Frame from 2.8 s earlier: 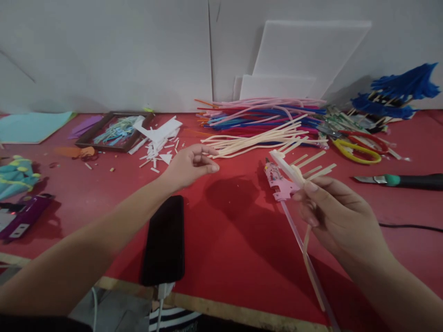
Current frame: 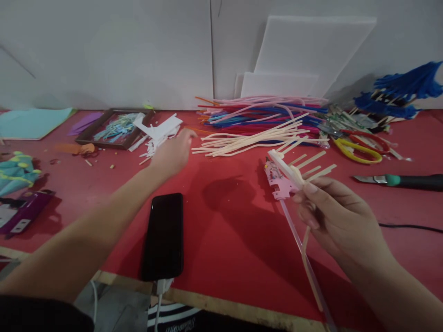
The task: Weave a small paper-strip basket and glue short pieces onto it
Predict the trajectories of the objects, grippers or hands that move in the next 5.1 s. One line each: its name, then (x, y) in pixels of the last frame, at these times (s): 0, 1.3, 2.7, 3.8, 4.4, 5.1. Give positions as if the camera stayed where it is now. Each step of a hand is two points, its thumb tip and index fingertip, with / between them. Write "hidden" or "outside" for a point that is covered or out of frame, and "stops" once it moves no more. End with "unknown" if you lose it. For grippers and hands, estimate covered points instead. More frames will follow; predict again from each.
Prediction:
small woven paper-strip basket with white base: (287, 170) (261, 185) (268, 179) (260, 187) (258, 192) (257, 191)
right hand: (303, 184)/(302, 188) (273, 205)/(271, 209) (287, 189)/(291, 195) (267, 208)/(271, 212) (267, 216)/(260, 216) (271, 214)/(262, 213)

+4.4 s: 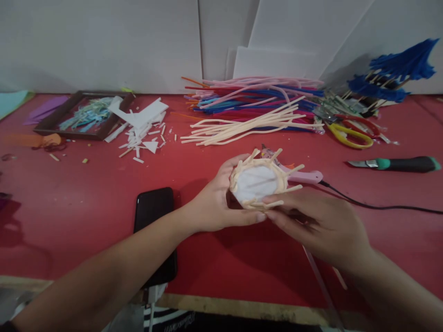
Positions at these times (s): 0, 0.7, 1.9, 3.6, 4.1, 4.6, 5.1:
small woven paper-strip basket with white base: (258, 183) (256, 182) (241, 166) (243, 165) (232, 156) (237, 159) (243, 165)
pink hot glue gun: (291, 175) (291, 175) (291, 175) (291, 177) (304, 187) (330, 204) (326, 217)
left hand: (269, 220)/(265, 169) (267, 220)/(261, 167) (267, 197)/(231, 134) (264, 202)/(241, 136) (257, 186)/(231, 135) (261, 186)/(230, 132) (256, 189)/(250, 169)
right hand: (268, 208)/(260, 209) (272, 207)/(262, 206) (269, 227)/(271, 227) (296, 183)/(290, 169) unknown

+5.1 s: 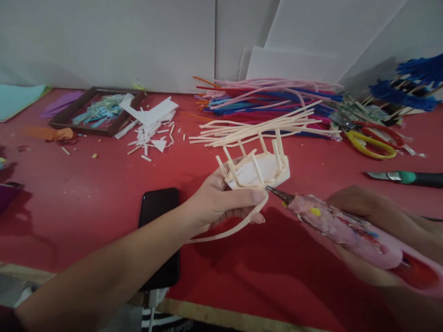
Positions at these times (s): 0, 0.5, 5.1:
pink hot glue gun: (353, 235) (343, 244) (366, 211)
left hand: (271, 197)/(263, 175) (263, 189)/(254, 191) (278, 201)/(249, 144)
right hand: (327, 225)/(325, 221) (341, 223)/(330, 192) (339, 206)/(337, 195)

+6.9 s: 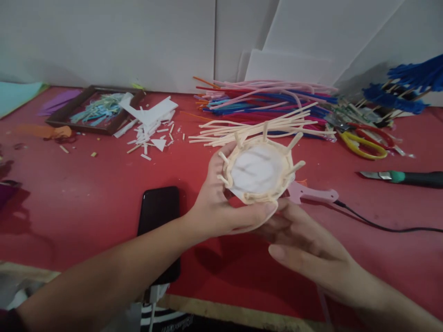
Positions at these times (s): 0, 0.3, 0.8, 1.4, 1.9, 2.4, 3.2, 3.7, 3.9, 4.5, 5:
small woven paper-strip basket with white base: (258, 171) (253, 173) (263, 184) (266, 188) (267, 191) (272, 203) (288, 189) (277, 185) (278, 187) (276, 191) (277, 192)
left hand: (277, 205)/(240, 139) (276, 203)/(244, 150) (279, 224)/(254, 159) (277, 230)/(262, 164) (274, 234)/(267, 177) (273, 249)/(285, 198) (276, 237)/(281, 168) (285, 223)/(270, 171) (283, 228)/(261, 152) (282, 232)/(269, 164) (280, 232)/(270, 167)
right hand: (269, 248)/(254, 222) (287, 205)/(283, 214) (299, 208)/(298, 212) (308, 202)/(314, 206) (311, 204)/(309, 207) (302, 215)/(314, 203) (303, 214)/(306, 209) (287, 212)/(285, 205) (289, 212)/(288, 207) (291, 216)/(293, 208) (289, 218)/(292, 206)

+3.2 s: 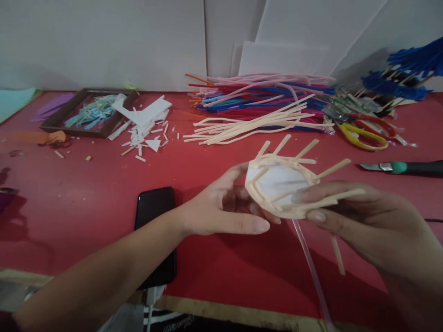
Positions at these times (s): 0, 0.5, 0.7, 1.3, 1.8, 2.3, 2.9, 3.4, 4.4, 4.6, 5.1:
small woven paper-strip basket with white base: (282, 186) (271, 183) (272, 185) (270, 189) (270, 190) (269, 192) (296, 170) stops
left hand: (269, 236)/(275, 165) (279, 222)/(264, 168) (276, 227)/(255, 149) (276, 232)/(263, 161) (274, 231)/(263, 164) (275, 229)/(260, 167) (273, 206)/(260, 198) (268, 187)/(253, 191) (275, 227)/(263, 224) (276, 209)/(250, 204) (212, 134)/(211, 174)
right hand: (298, 212)/(300, 206) (281, 209)/(279, 203) (283, 210)/(283, 205) (285, 214)/(287, 206) (284, 216)/(285, 204) (283, 219)/(287, 205) (306, 198)/(315, 189) (303, 198)/(314, 190) (305, 196)/(319, 192) (303, 197)/(315, 191) (301, 198)/(312, 190)

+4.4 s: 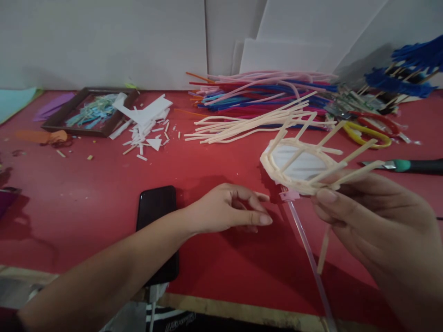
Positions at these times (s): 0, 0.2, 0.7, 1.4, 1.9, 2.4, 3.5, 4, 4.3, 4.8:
small woven paper-strip basket with white base: (300, 166) (299, 167) (298, 168) (296, 168) (278, 180) (270, 185) (268, 183) (266, 181) (277, 198) (280, 201)
left hand: (278, 225)/(266, 222) (280, 206)/(253, 202) (214, 132)/(213, 172) (206, 145)/(216, 139) (280, 220)/(264, 155) (281, 233)/(267, 149) (280, 221)/(260, 152) (272, 214)/(253, 149) (286, 235)/(278, 172) (285, 236)/(279, 179)
right hand: (309, 194)/(323, 190) (307, 194)/(318, 188) (305, 196)/(316, 188) (307, 197)/(316, 188) (290, 207)/(291, 205) (279, 215)/(274, 207) (282, 217)/(267, 210) unknown

